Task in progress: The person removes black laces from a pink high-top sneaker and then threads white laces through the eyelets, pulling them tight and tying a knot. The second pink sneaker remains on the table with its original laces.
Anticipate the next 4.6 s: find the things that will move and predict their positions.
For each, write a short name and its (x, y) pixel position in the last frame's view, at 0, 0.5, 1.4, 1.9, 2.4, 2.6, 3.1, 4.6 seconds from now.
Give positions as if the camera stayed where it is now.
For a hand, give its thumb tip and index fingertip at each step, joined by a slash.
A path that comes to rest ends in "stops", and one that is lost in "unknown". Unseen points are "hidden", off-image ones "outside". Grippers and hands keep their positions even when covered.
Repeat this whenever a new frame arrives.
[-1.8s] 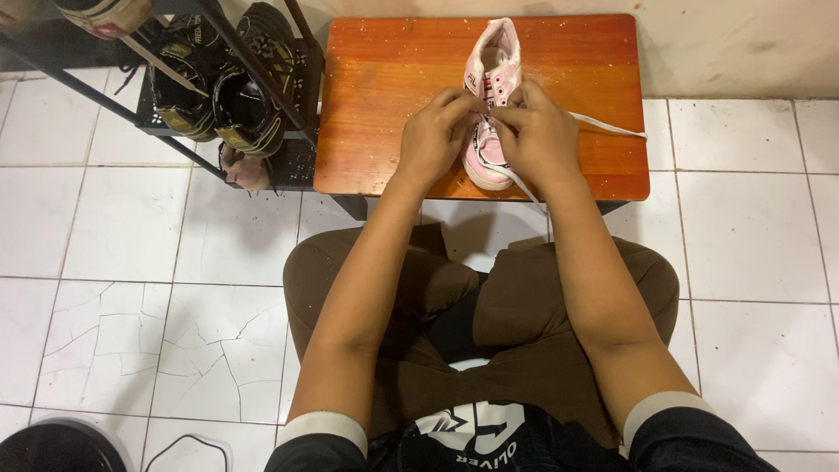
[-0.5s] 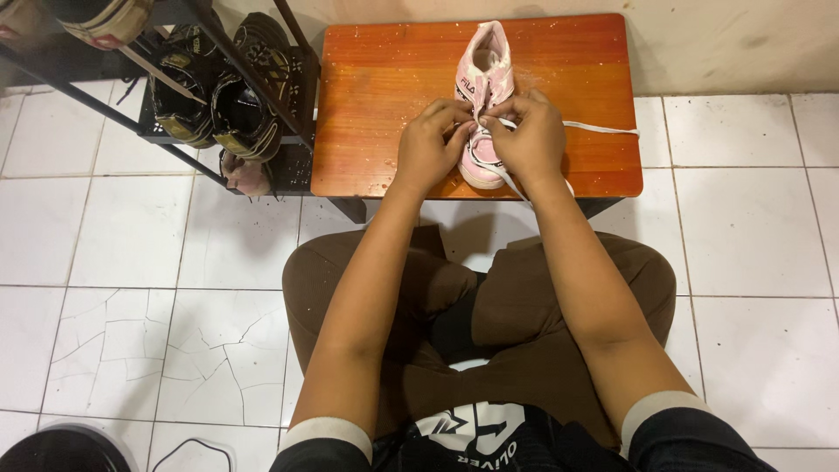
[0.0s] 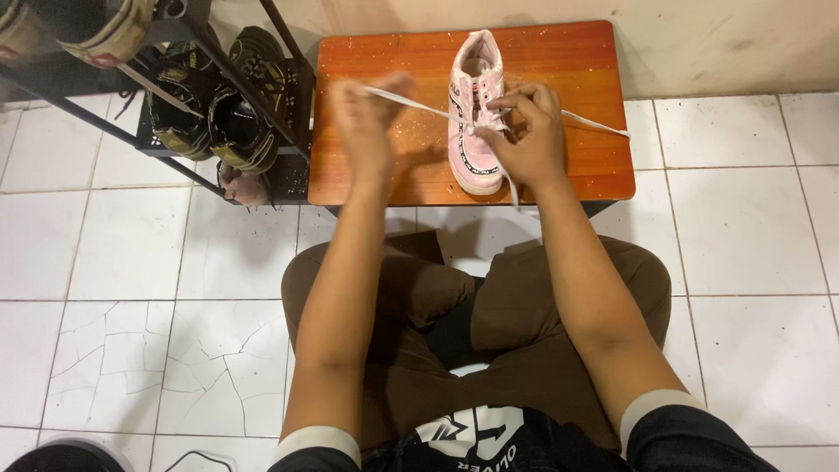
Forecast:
white shoelace: (472, 123) (488, 127) (483, 122) (481, 125) (487, 122) (492, 119) (488, 122) (485, 126)
left hand: (359, 83)/(367, 90) (464, 149)/(454, 134) (193, 179)/(213, 177) (394, 140)/(387, 146) (468, 114)/(468, 100) (474, 114)/(473, 108) (477, 113)/(473, 111) (482, 121)/(474, 106)
right hand: (481, 134)/(494, 112) (516, 112)/(523, 114) (547, 94)/(542, 109) (514, 105)/(534, 80) (504, 112)/(506, 102) (485, 121)/(509, 108) (490, 116)/(507, 103) (493, 113)/(496, 104)

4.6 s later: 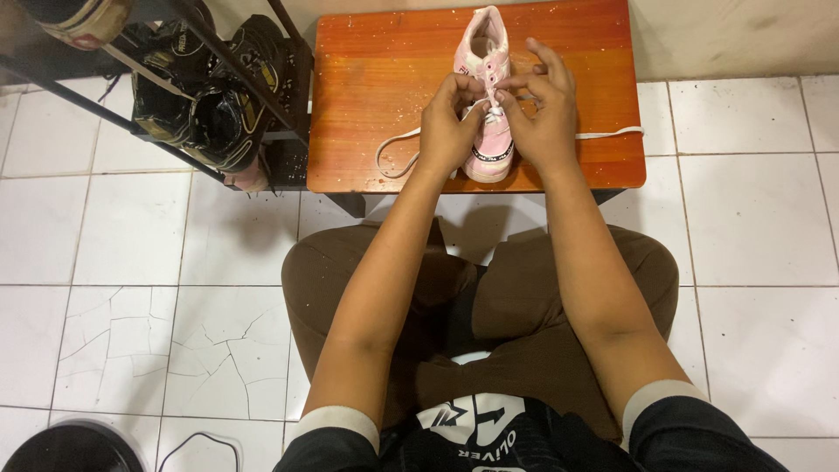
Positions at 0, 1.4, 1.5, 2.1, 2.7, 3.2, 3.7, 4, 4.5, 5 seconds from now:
pink sneaker: (486, 96) (493, 91) (493, 91) (500, 99) (507, 101) (492, 91) (492, 91) (492, 91) (490, 98) (486, 101)
white shoelace: (490, 111) (526, 99) (527, 99) (527, 99) (528, 103) (536, 94) (516, 107) (518, 100) (507, 96) (490, 103)
left hand: (487, 106)/(478, 91) (493, 117)/(493, 90) (487, 115)/(491, 84) (467, 108)/(489, 79) (485, 112)/(509, 88) (545, 160)/(542, 117) (473, 116)/(474, 126) (507, 134)/(521, 119) (473, 88)/(487, 37) (469, 86)/(474, 73)
right hand: (498, 98)/(502, 88) (679, 35)/(684, 37) (612, 40)/(624, 41) (666, 36)/(672, 46) (536, 115)/(549, 111) (632, 115)/(590, 21) (650, 45)/(628, 54) (555, 87)/(549, 64) (516, 85)/(511, 96) (489, 95)/(492, 92)

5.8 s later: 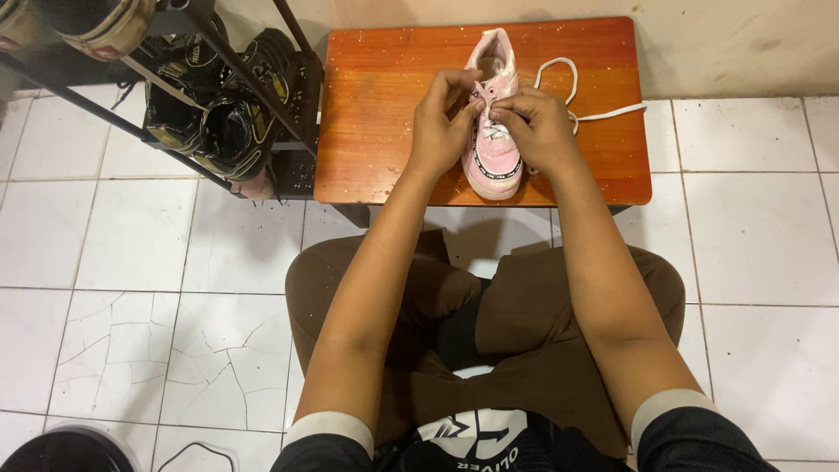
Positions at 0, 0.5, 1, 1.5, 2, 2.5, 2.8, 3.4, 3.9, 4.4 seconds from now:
left hand: (482, 100)/(475, 80) (483, 116)/(483, 107) (430, 105)/(434, 106) (411, 91)/(404, 119) (463, 138)/(456, 96) (466, 134)/(460, 150) (403, 111)/(400, 132) (377, 103)/(397, 106) (368, 86)/(378, 115) (329, 112)/(340, 135)
right hand: (494, 113)/(492, 109) (494, 111)/(493, 106) (503, 112)/(526, 70) (516, 116)/(538, 100) (514, 120)/(520, 124) (534, 108)/(528, 134) (549, 105)/(556, 136) (548, 111)/(561, 137) (540, 118)/(556, 142) (556, 102)/(563, 122)

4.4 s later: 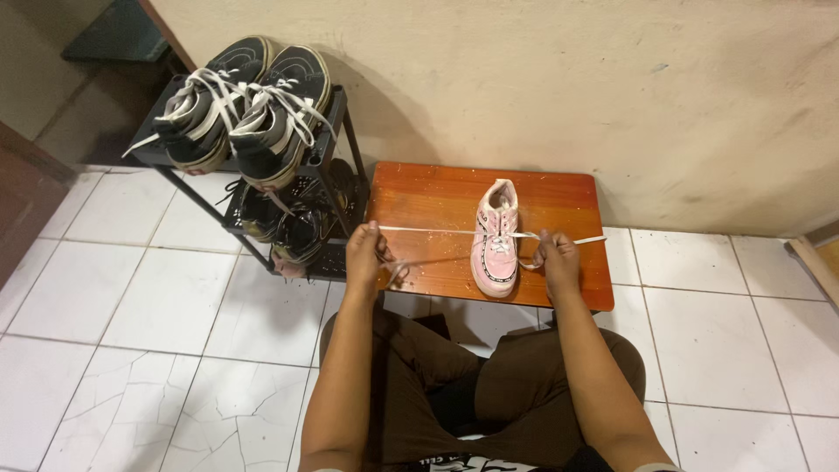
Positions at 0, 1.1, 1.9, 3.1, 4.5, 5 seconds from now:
white shoelace: (498, 239) (496, 246) (497, 248) (505, 248) (505, 246) (506, 254)
left hand: (375, 223)/(382, 240) (434, 243)/(419, 227) (481, 270)/(481, 258) (497, 246)/(496, 245) stops
right hand: (543, 228)/(548, 242) (504, 266)/(501, 280) (487, 273)/(483, 280) (500, 250)/(520, 235) (509, 236)/(515, 221) (517, 239)/(532, 221)

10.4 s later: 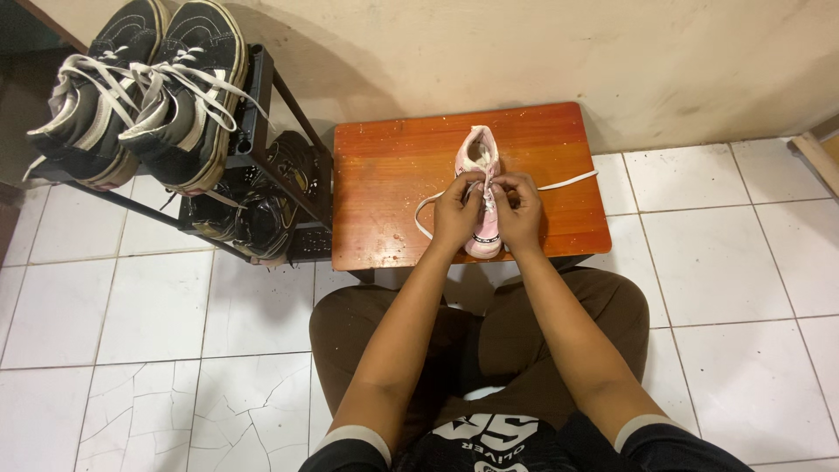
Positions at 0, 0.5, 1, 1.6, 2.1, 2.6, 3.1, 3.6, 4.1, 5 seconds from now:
white shoelace: (486, 195) (486, 196) (510, 183) (503, 184) (496, 184) (503, 188) (501, 184) (492, 189) (493, 195) (498, 189)
left hand: (482, 187)/(486, 179) (481, 187)/(484, 178) (481, 195)/(477, 185) (504, 213)/(497, 209) (499, 212)/(489, 212) (501, 208)/(488, 211) (503, 204)/(482, 210) (483, 201)/(479, 204) (484, 189)/(466, 145) (486, 176)/(477, 165)
right hand: (493, 187)/(494, 182) (492, 185)/(495, 179) (636, 145)/(632, 141) (528, 178)/(524, 175) (497, 193)/(500, 159) (534, 164)/(533, 175) (532, 182)/(539, 185) (494, 189)/(507, 191) (501, 180)/(490, 196) (519, 180)/(529, 200)

